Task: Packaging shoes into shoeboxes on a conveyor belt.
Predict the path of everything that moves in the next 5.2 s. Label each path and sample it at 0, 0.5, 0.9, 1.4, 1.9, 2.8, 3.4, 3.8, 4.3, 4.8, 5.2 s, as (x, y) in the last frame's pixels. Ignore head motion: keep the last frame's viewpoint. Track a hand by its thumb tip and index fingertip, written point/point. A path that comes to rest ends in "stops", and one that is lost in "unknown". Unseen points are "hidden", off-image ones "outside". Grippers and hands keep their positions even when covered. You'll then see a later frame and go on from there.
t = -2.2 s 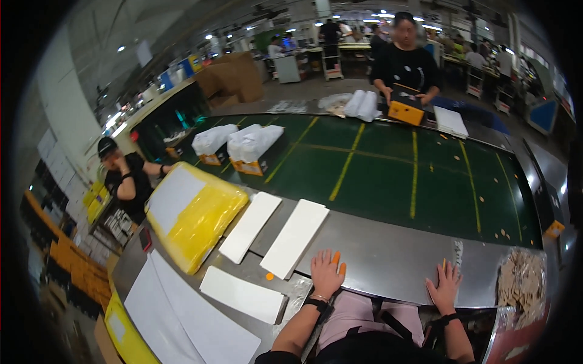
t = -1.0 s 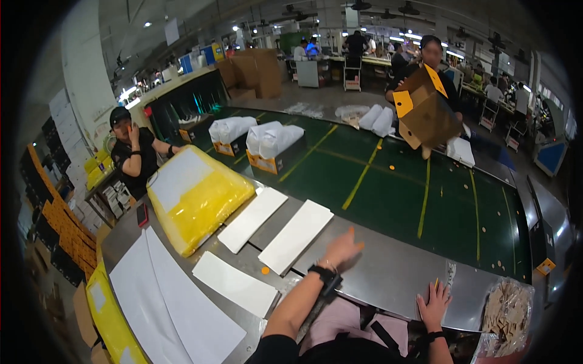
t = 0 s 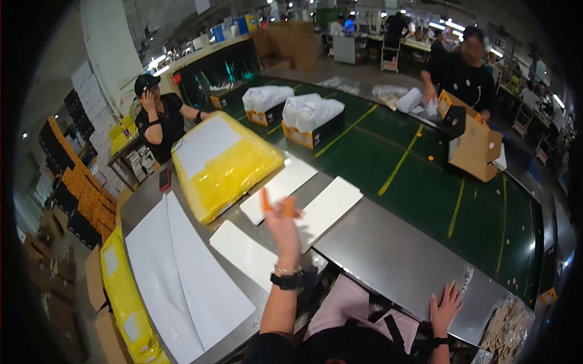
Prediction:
left hand: (288, 200)/(268, 191) (379, 257)/(376, 244) (380, 262)/(381, 247) (381, 263)/(381, 248) (384, 264)/(383, 251) (378, 264)/(378, 249) (376, 264)/(375, 250) (381, 264)/(378, 251) (381, 264)/(378, 254) (380, 265)/(376, 258) (345, 192)/(346, 187)

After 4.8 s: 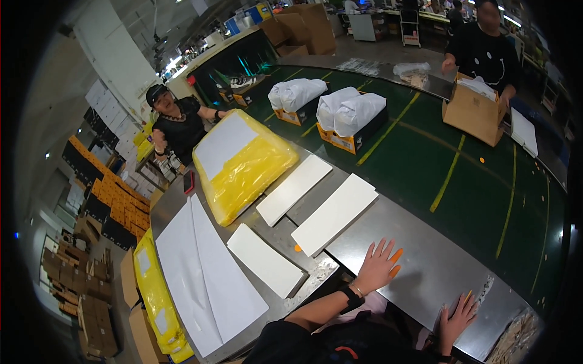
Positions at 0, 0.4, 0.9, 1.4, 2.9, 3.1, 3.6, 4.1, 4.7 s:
black and orange shoebox: (352, 136) (352, 136) (352, 136) (359, 129) (431, 253) (439, 255) (426, 255) (426, 255) (446, 266)
shoe wrapped in white tissue: (334, 107) (334, 107) (334, 107) (341, 105) (428, 213) (422, 250) (443, 271) (486, 304) (486, 304)
shoe wrapped in white tissue: (360, 113) (360, 113) (360, 113) (366, 111) (453, 243) (448, 280) (471, 292) (496, 326) (495, 326)
left hand: (396, 267)/(393, 259) (358, 192)/(361, 185) (263, 145)/(269, 147) (319, 130)/(328, 141) (395, 255)/(406, 262) (368, 292)/(372, 288) (444, 276)/(442, 250) (446, 292)/(454, 278) (407, 283)/(406, 260)
right hand: (446, 311)/(465, 297) (442, 314)/(461, 300) (443, 318)/(463, 302) (440, 318)/(460, 305) (479, 272)/(485, 263) (468, 272)/(479, 260) (482, 297)/(478, 279) (486, 338)/(502, 328) (440, 300)/(463, 277)

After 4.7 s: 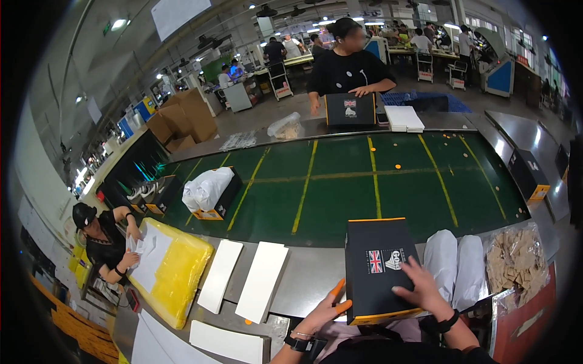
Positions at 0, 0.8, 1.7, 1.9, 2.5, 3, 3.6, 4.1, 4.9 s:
black and orange shoebox: (381, 268) (370, 265) (390, 257) (383, 250) (371, 211) (383, 232) (367, 261) stops
shoe wrapped in white tissue: (440, 264) (440, 264) (440, 264) (440, 264) (440, 264) (440, 264) (442, 265) (435, 242) (361, 284)
left hand: (353, 300)/(345, 284) (333, 302)/(317, 271) (360, 245)/(343, 220) (331, 247)/(331, 247) (340, 235)/(332, 226) (374, 288)/(383, 285) (351, 303)/(363, 310) (349, 312)/(357, 317) (321, 316)/(324, 313)
right hand: (395, 293)/(403, 265) (377, 302)/(380, 279) (474, 207)/(460, 180) (492, 220)/(480, 195) (461, 237)/(462, 204) (441, 204)/(445, 164) (437, 275)/(453, 250) (442, 256)/(448, 226) (387, 320)/(368, 288)

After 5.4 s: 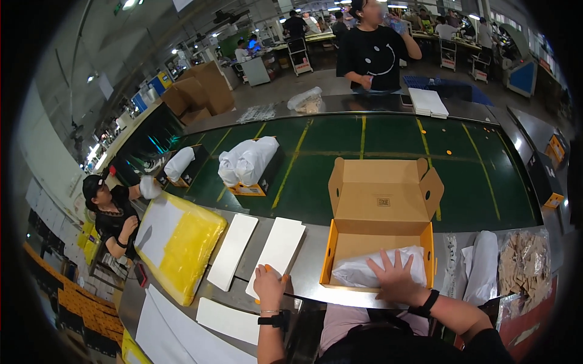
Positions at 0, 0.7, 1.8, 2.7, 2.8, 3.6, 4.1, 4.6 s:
black and orange shoebox: (380, 238) (380, 238) (380, 238) (380, 238) (380, 238) (380, 238) (395, 246) (392, 248)
shoe wrapped in white tissue: (378, 268) (379, 280) (394, 284) (394, 284) (394, 284) (380, 284) (416, 281) (416, 281)
shoe wrapped in white tissue: (482, 267) (482, 267) (484, 254) (490, 248) (488, 222) (398, 247) stops
white paper divider sheet: (277, 258) (276, 254) hidden hidden hidden (429, 261) stops
left hand: (287, 277)/(272, 276) (285, 274)/(276, 276) (373, 266)/(370, 267) (402, 261)/(399, 233) (434, 263)/(427, 212) (361, 269)/(389, 242) (358, 271)/(362, 248) (357, 269)/(353, 249)
right hand: (375, 299)/(370, 260) (395, 298)/(380, 272) (451, 266)/(455, 237) (505, 246)/(502, 236) (498, 239)/(503, 214) (372, 288)/(379, 277) (495, 271)/(499, 262) (508, 274)/(514, 273)

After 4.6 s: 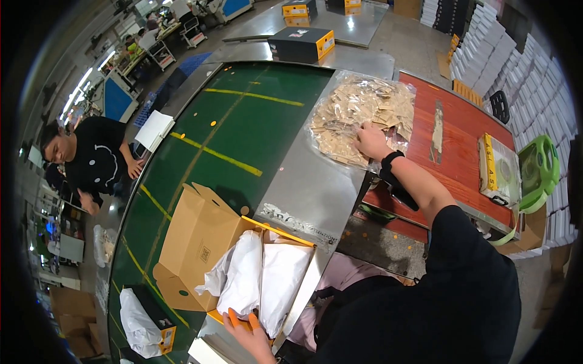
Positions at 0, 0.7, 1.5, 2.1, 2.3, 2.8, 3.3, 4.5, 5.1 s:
black and orange shoebox: (246, 273) (243, 268) (242, 266) (265, 273) (263, 276) (263, 275) (238, 279) (246, 266) (254, 192)
white paper divider sheet: (262, 271) (262, 271) (257, 288) hidden hidden hidden hidden hidden hidden
small brown desiccant packet: (363, 128) (309, 171) (243, 280) hidden hidden hidden hidden hidden hidden
left hand: (251, 318)/(231, 312) (254, 316)/(237, 311) (240, 311)/(214, 313) (257, 337)/(237, 333) (222, 345)/(214, 339) (248, 330)/(240, 322) (222, 337)/(214, 325) (228, 323)/(213, 316) (221, 343)/(217, 334)
right hand: (352, 142)/(356, 133) (316, 171)/(308, 169) (211, 174)/(199, 196) (320, 241)/(295, 222) (305, 205)/(289, 184) (300, 239)/(291, 234) (259, 193)/(233, 191) (280, 248)/(254, 229) (298, 190)/(253, 176)

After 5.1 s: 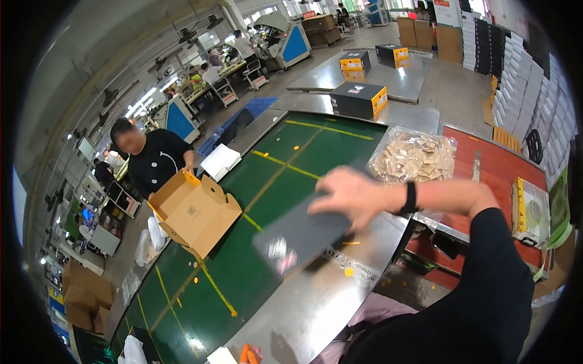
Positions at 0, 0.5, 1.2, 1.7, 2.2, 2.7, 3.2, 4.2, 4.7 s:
black and orange shoebox: (310, 227) (351, 78) (386, 94) stops
black and orange shoebox: outside outside outside outside outside (130, 332) (127, 336) (129, 327) (223, 317)
shoe wrapped in white tissue: outside outside outside outside outside (123, 333) (120, 331) (117, 316) (222, 291)
shoe wrapped in white tissue: outside outside outside outside outside (120, 340) (119, 340) (111, 325) (189, 310)
left hand: (249, 352)/(247, 344) (298, 323)/(293, 318) (278, 358)/(271, 353) outside outside outside outside (169, 343)/(180, 332) (227, 327)/(242, 317)
right hand: (349, 226)/(315, 210) (340, 212)/(320, 196) (326, 310)/(300, 299) (311, 331)/(276, 325) (313, 338)/(274, 331) unknown

